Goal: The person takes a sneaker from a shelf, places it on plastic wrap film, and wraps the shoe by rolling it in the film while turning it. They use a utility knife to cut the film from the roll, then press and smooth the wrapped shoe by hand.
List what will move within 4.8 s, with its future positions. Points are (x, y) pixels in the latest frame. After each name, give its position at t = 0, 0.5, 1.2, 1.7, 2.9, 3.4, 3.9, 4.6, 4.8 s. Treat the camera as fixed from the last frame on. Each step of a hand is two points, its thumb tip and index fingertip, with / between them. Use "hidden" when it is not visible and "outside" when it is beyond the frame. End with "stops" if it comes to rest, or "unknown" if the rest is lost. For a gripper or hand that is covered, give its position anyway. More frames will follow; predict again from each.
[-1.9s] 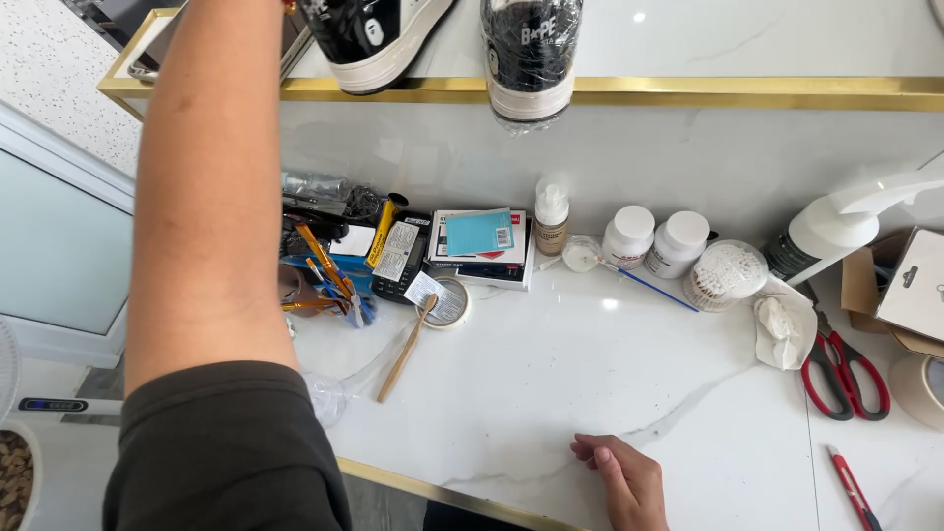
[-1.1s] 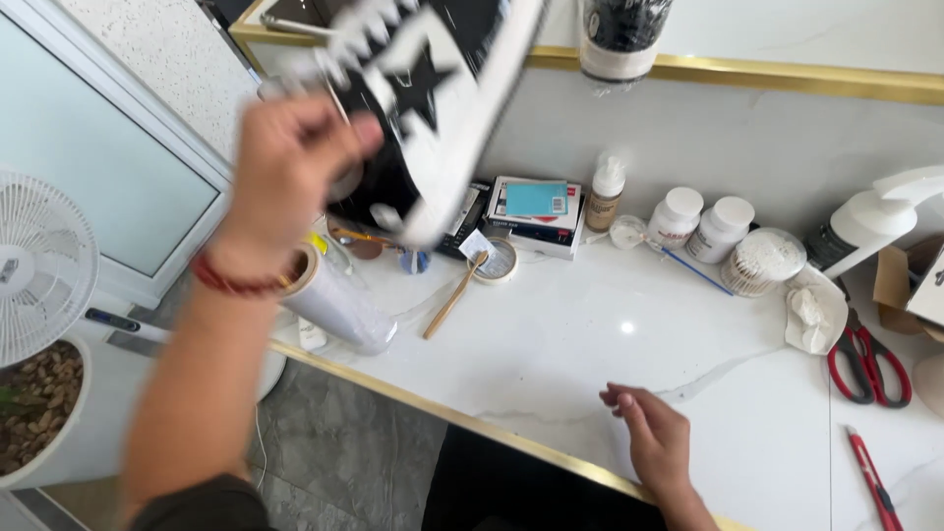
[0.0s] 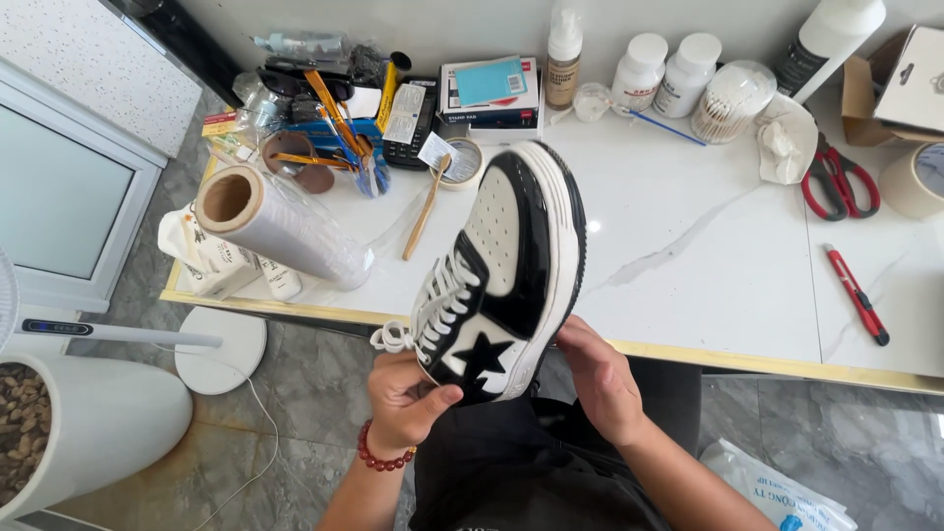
black and white star sneaker: (499, 277) (507, 317) (459, 291) (515, 274) hidden hidden hidden hidden hidden
roll of clear plastic wrap: (286, 227) (286, 227) (286, 227) (286, 227) (286, 227) (286, 227) (266, 254) (397, 327) (409, 330)
left hand: (458, 385)/(461, 372) (458, 406)/(456, 379) (428, 380)/(423, 374) (465, 358)/(446, 351) unknown
right hand: (604, 371)/(554, 330) (614, 333)/(552, 312) (701, 327)/(630, 301) (790, 364)/(738, 330) (675, 352)/(653, 333) (538, 357)/(524, 344) (346, 291)/(352, 185) (464, 340)/(452, 318) (472, 348)/(461, 326)

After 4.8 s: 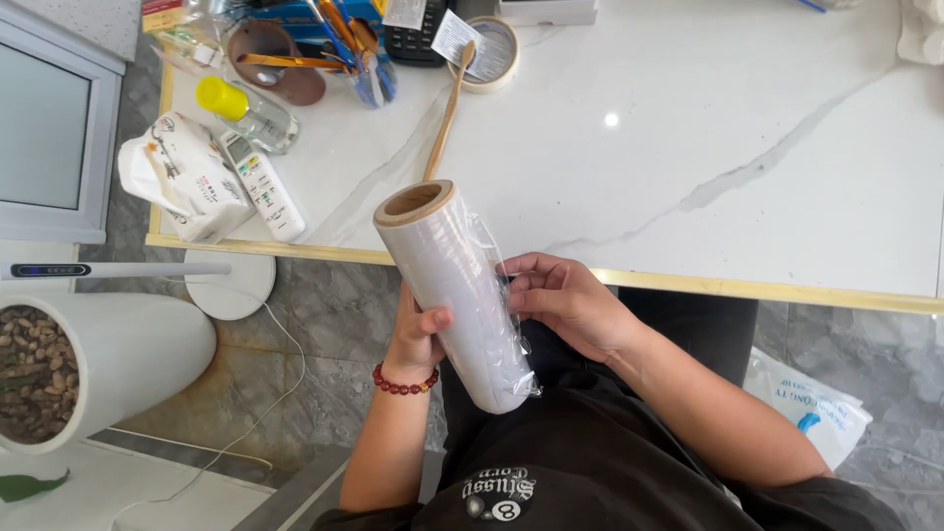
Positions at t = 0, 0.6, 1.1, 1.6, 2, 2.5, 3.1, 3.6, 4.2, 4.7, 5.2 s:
roll of clear plastic wrap: (454, 298) (482, 272) (484, 253) (534, 216) (637, 168) (711, 155) (681, 154) (657, 153) (551, 159) (540, 165) (493, 196)
left hand: (449, 312)/(460, 245) (480, 276)/(496, 222) (475, 234)/(497, 197) (497, 172)/(550, 156) (639, 115)/(633, 116) (745, 111)/(679, 87) (687, 118)/(644, 95) (670, 213)/(679, 178) (571, 247)/(563, 208) (578, 174)/(565, 105) (524, 185)/(466, 96)
right hand: (518, 299)/(501, 272) (604, 251)/(581, 231) (629, 231)/(622, 239) (723, 186)/(723, 140) (822, 150)/(816, 128) (872, 142)/(926, 93) (796, 72)/(801, 45) (844, 59)/(838, 30) (862, 57)/(846, 34) (866, 58)/(845, 37) (850, 54)/(830, 36)

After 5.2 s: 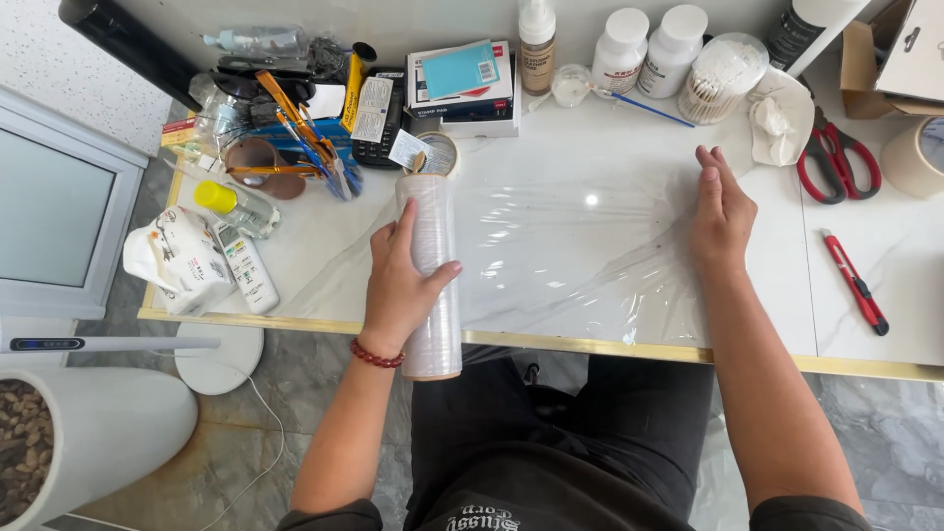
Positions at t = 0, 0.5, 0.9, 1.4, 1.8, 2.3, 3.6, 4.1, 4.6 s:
roll of clear plastic wrap: (429, 277) (413, 289) (385, 291) (383, 295) (356, 302) (333, 305) (369, 284) stops
wooden toothbrush: (415, 167) (415, 167) (396, 179) (383, 193) (382, 194) (376, 195) (386, 191) stops
left hand: (459, 268)/(408, 199) (425, 275)/(382, 216) (389, 278)/(408, 266) (410, 260)/(413, 249) (382, 239)/(360, 236) (368, 226)/(351, 215) unknown
right hand: (712, 166)/(704, 150) (696, 172)/(690, 155) (721, 166)/(712, 148) (719, 167)/(711, 151) (711, 170)/(702, 155) (713, 171)/(706, 156) (719, 179)/(711, 165) (719, 180)/(706, 168) (737, 177)/(719, 161)

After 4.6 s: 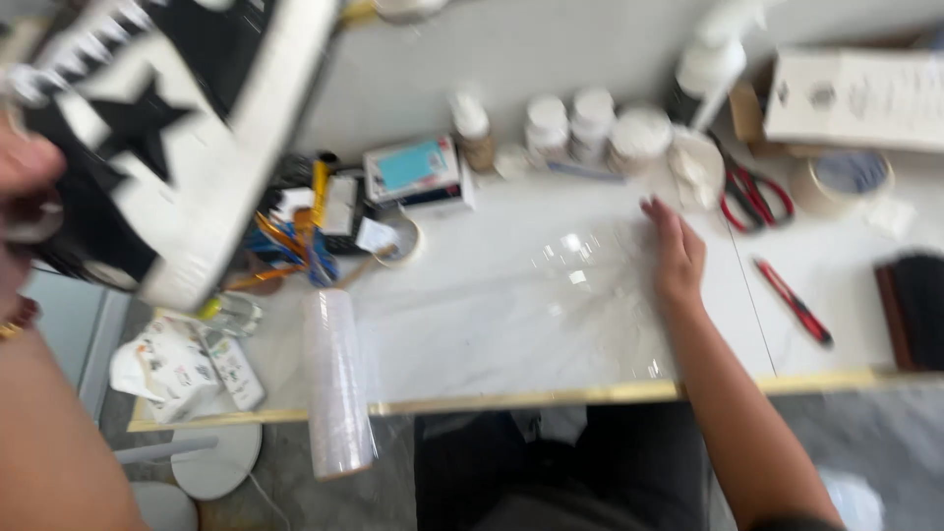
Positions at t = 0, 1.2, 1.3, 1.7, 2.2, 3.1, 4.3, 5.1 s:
black and white star sneaker: (170, 125) (554, 319) (552, 319) (549, 314) (545, 322) (545, 322) (545, 322) (537, 310)
left hand: (117, 205)/(115, 240) (505, 279)/(487, 296) (505, 281)/(485, 296) (505, 267)/(505, 280) (660, 223)/(677, 204) (670, 223)/(673, 229) (643, 273)/(645, 267) (667, 336)/(657, 312)
right hand: (673, 217)/(658, 204) (768, 221)/(717, 188) (768, 220)/(717, 188) (836, 247)/(800, 208) (700, 366)/(722, 362) (713, 362)/(721, 364) (671, 330)/(678, 327) (674, 312)/(678, 296)

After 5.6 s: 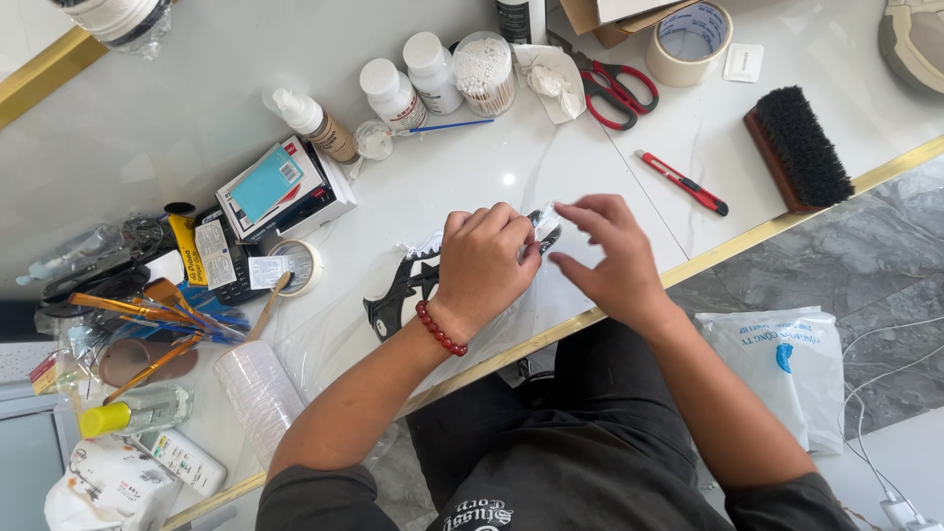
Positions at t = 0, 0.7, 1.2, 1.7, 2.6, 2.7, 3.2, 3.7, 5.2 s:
black and white star sneaker: (443, 280) (457, 276) (446, 286) (446, 277) (423, 275) (420, 275) (412, 292) (412, 292) (449, 267)
roll of clear plastic wrap: (265, 406) (265, 406) (268, 427) (177, 375) (484, 219) (483, 217) (479, 225) (496, 226) (623, 159)
left hand: (532, 243)/(526, 247) (282, 397)/(254, 384) (280, 431)/(275, 416) (146, 394)/(213, 340) (468, 213)/(476, 206) (472, 216)/(478, 207) (467, 215)/(479, 209) (346, 262)/(324, 245) (378, 284)/(403, 273)
right hand: (567, 242)/(570, 197) (545, 254)/(516, 240) (534, 256)/(511, 244) (538, 249)/(514, 235) (544, 257)/(526, 248) (543, 257)/(523, 246) (479, 188)/(495, 141) (502, 182)/(509, 184) (612, 167)/(621, 94)

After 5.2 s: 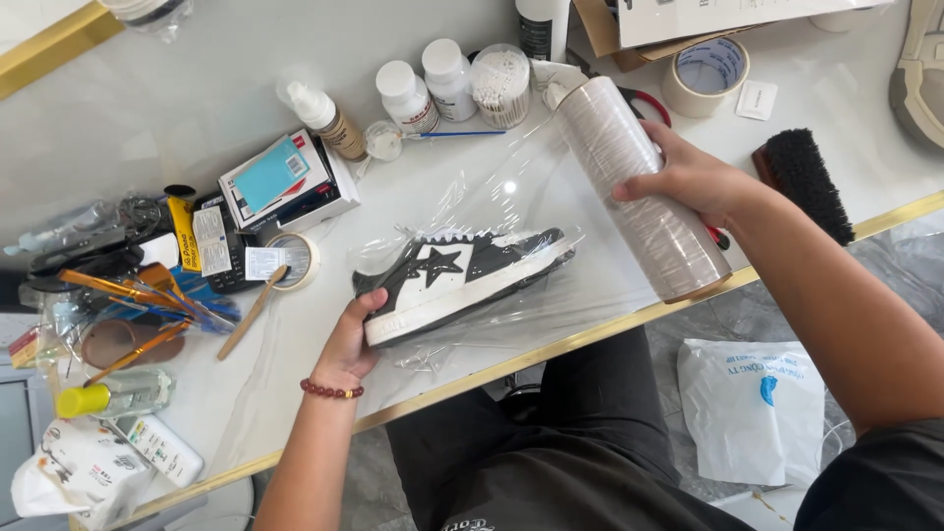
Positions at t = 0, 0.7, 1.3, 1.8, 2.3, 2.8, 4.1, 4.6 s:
black and white star sneaker: (460, 283) (454, 365) (369, 399) (400, 352) (460, 311) (514, 278) (487, 286) (493, 281)
roll of clear plastic wrap: (643, 190) (566, 331) (464, 386) (337, 489) (337, 489) (337, 489) outside (229, 530)
left hand: (381, 295)/(405, 285) (371, 408)/(418, 361) (327, 416)/(374, 363) (359, 374)/(403, 327) (404, 351)/(444, 309) (406, 389)/(399, 350) outside/(291, 470) outside/(306, 473)
right hand: (622, 196)/(631, 127) (562, 271)/(538, 223) (480, 279)/(463, 285) (597, 181)/(523, 197) (544, 183)/(554, 167) (578, 193)/(574, 189) (552, 215)/(549, 215) (552, 212)/(546, 217)

